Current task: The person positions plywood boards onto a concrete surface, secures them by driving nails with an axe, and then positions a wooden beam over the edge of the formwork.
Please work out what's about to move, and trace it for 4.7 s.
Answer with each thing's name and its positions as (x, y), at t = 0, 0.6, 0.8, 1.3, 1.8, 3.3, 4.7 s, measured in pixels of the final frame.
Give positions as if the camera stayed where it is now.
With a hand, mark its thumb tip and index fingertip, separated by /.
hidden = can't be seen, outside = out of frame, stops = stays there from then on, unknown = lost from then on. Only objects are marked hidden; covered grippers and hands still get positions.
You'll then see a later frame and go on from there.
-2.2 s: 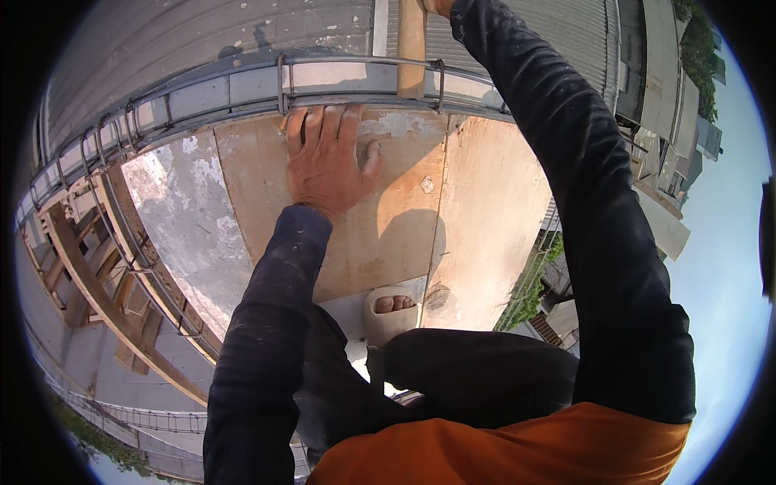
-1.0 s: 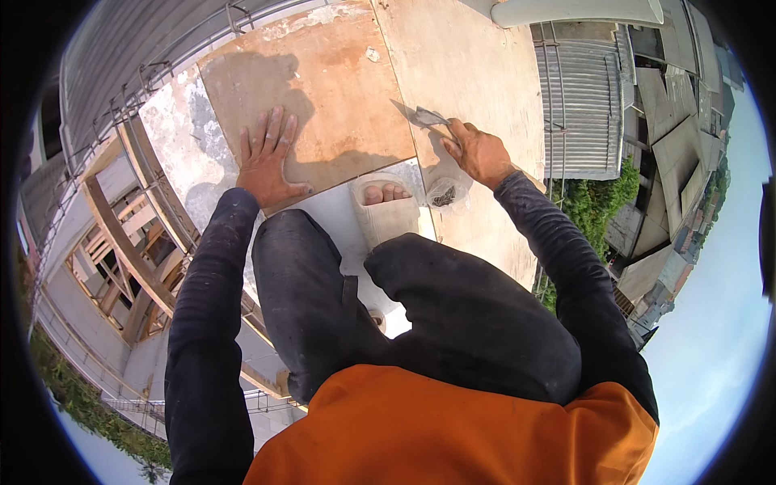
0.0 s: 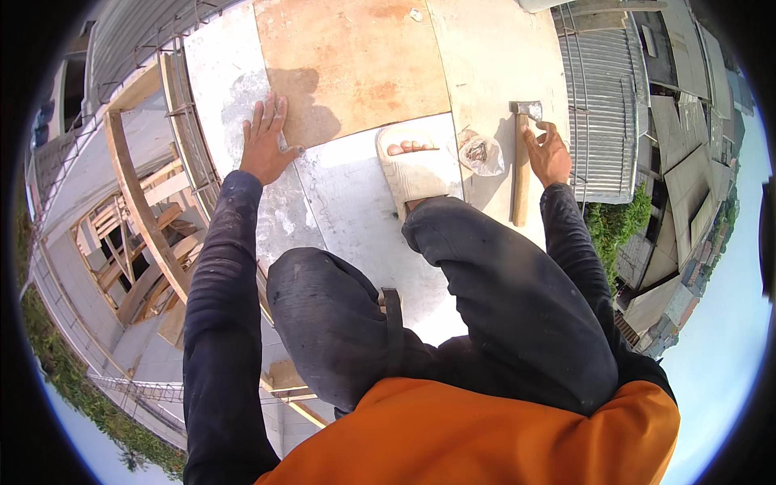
axe with wooden handle: (523, 148) (520, 135) (520, 135) (520, 135) (520, 135) (516, 144) (471, 132)
clear plastic bag of nails: (479, 153) (468, 149) (468, 150) (470, 151) (472, 158) (477, 179) (477, 179)
left hand: (297, 149)/(283, 97) (287, 150)/(278, 99) (288, 149)/(279, 99) (290, 148)/(280, 98) (329, 132)/(316, 95) (425, 106)/(420, 100) (430, 113)/(424, 104)
right hand: (524, 129)/(540, 128) (477, 152)/(480, 150) (473, 153)/(481, 153) (478, 156)/(485, 151) (484, 141)/(479, 147) (482, 177)/(489, 163) (494, 171)/(503, 154)

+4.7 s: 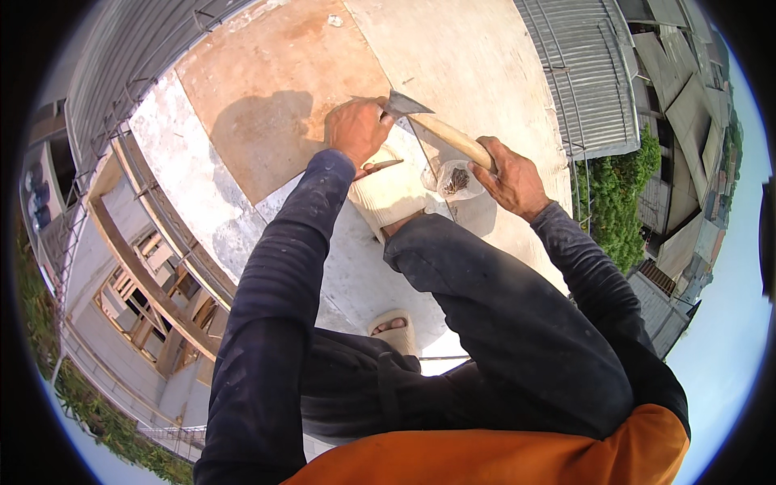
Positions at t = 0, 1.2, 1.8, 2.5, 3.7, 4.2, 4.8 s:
axe with wooden handle: (439, 129) (454, 114) (466, 109) (458, 109) (322, 116) (322, 119) (313, 135)
left hand: (389, 119)/(382, 110) (356, 128)/(344, 113) (352, 130)/(341, 113) (354, 130)/(339, 120) (330, 147)/(358, 147) (315, 188)/(340, 173) (300, 209)/(306, 194)
right hand: (473, 166)/(481, 144) (477, 148)/(493, 140) (469, 139)/(483, 125) (463, 136)/(475, 121) (340, 192)/(342, 179) (326, 196)/(338, 192) (298, 194)/(320, 206)

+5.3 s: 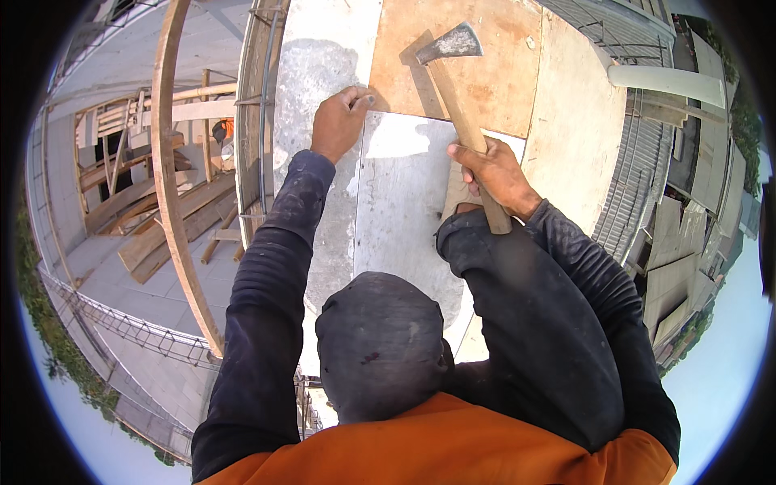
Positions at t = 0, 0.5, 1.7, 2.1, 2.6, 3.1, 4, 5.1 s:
axe with wooden handle: (456, 107) (423, 110) (435, 109) (428, 119) (425, 110) (436, 102) (483, 121) (552, 64)
left hand: (369, 97)/(366, 96) (378, 104)/(375, 102) (358, 92)/(345, 88) (361, 81)/(342, 82) (359, 82)/(340, 82) (354, 84)/(340, 81) (350, 83)/(334, 81) (500, 80)/(510, 81)
right hand: (450, 149)/(455, 158) (438, 155)/(460, 138) (452, 156)/(473, 139) (448, 158)/(469, 140) (452, 141)/(476, 127) (449, 129)/(467, 106) (506, 152)/(524, 134) (507, 110)/(499, 103)

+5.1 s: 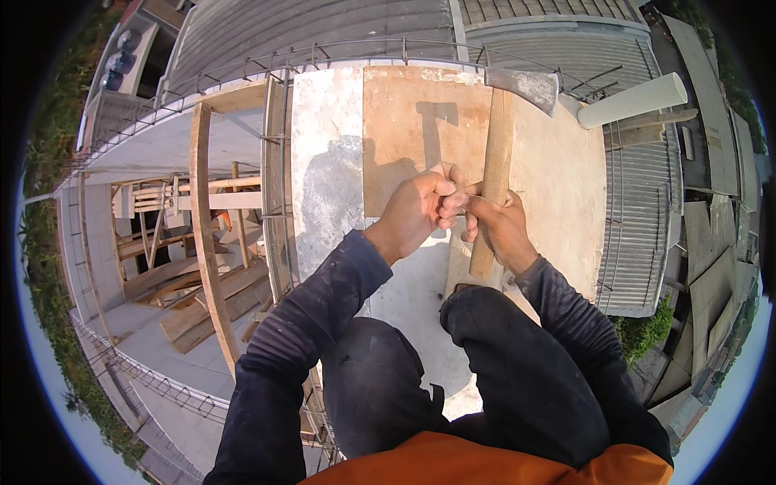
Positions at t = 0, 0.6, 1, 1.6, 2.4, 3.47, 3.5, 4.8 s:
axe with wooden handle: (500, 145) (469, 172) (492, 152) (503, 119) (483, 83) (467, 109) (466, 108) (433, 87)
left hand: (447, 184)/(457, 180) (442, 182)/(443, 179) (461, 145)/(461, 147) (467, 113)/(458, 96) (441, 108)/(439, 96) (369, 81)/(370, 75) (369, 82)/(371, 75) (372, 88)/(360, 69)
right hand: (466, 201)/(462, 195) (447, 214)/(444, 209) (470, 172)/(465, 170) (474, 140)/(469, 137) (456, 114)/(458, 116) (460, 131)/(466, 125) (460, 130)/(465, 124) (438, 89)/(454, 95)

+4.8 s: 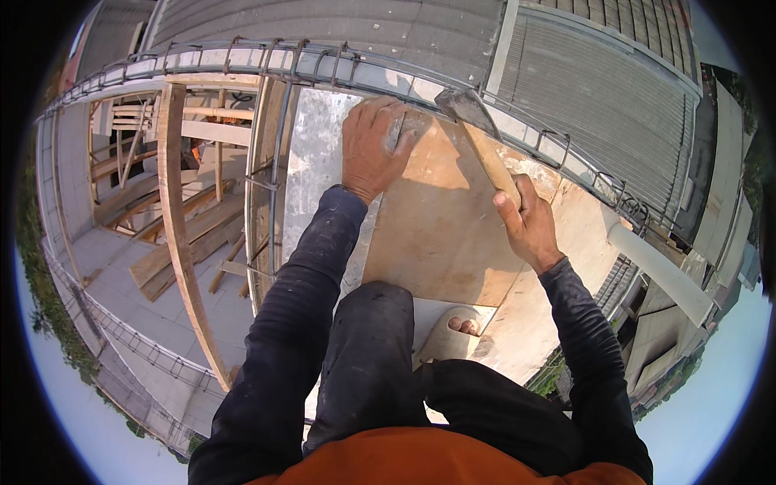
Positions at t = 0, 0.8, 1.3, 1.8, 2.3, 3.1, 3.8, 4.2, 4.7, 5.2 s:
axe with wooden handle: (485, 152) (500, 171) (462, 151) (527, 224) (536, 238) (554, 231) (559, 242) stops
clear plastic bag of nails: (484, 347) (484, 347) (484, 347) (484, 347) (484, 347) (484, 347) (471, 337) (472, 338) (471, 344) (480, 346)
left hand: (410, 135)/(403, 104) (408, 153)/(378, 101) (406, 148)/(379, 97) (416, 144)/(404, 104) (414, 151)/(409, 111) (395, 119)/(380, 84) (394, 106)/(383, 74) (399, 112)/(391, 78) (397, 111)/(390, 75) (397, 108)/(388, 72)
right hand: (494, 194)/(507, 187) (485, 208)/(498, 184) (479, 188)/(500, 183) (529, 253)/(546, 255) (529, 260)/(541, 263) (554, 280)/(568, 278) (475, 354)/(473, 354) (474, 348)/(473, 352) (473, 356)/(473, 357) (483, 356)/(485, 357)

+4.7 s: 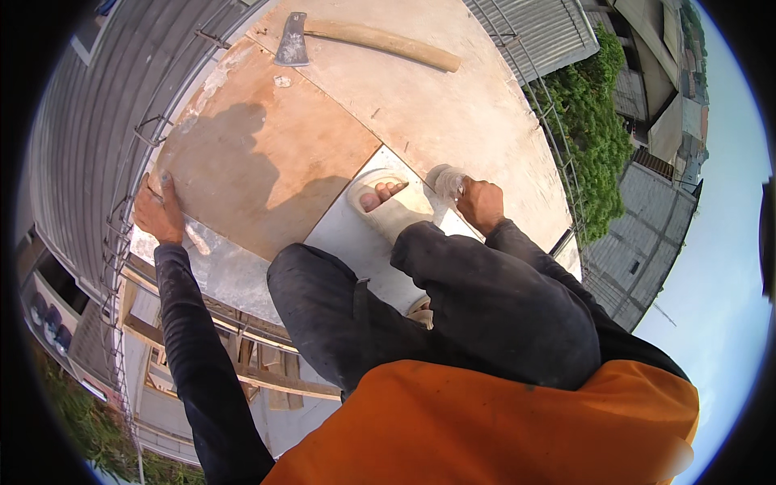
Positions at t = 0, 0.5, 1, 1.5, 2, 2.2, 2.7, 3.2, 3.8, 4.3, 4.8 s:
axe with wooden handle: (358, 35) (358, 35) (358, 35) (358, 35) (358, 35) (347, 37) (361, 46) (342, 49) (331, 65) (332, 54) (335, 39)
clear plastic bag of nails: (447, 183) (453, 177) (452, 157) (443, 155) stops
small metal nail: hidden hidden (454, 158) (440, 140) (243, 86) (243, 60) (250, 51) stops
left hand: (168, 176)/(146, 172) (166, 176)/(146, 171) (161, 182)/(135, 183) (423, 165)/(419, 135) (250, 78)/(245, 73) (245, 63)/(241, 55) (251, 57)/(245, 47) (251, 60)/(244, 49) (247, 60)/(242, 54) (249, 60)/(246, 54) (247, 62)/(236, 54)
right hand: (460, 191)/(464, 190) (464, 182)/(471, 180) (454, 167)/(459, 163) (455, 116)/(450, 136) (337, 57)/(346, 44) (374, 54)/(380, 21) (390, 62)/(402, 42) (352, 70)/(363, 64) (341, 83)/(356, 66) (336, 74)/(351, 54) (345, 63)/(360, 55)

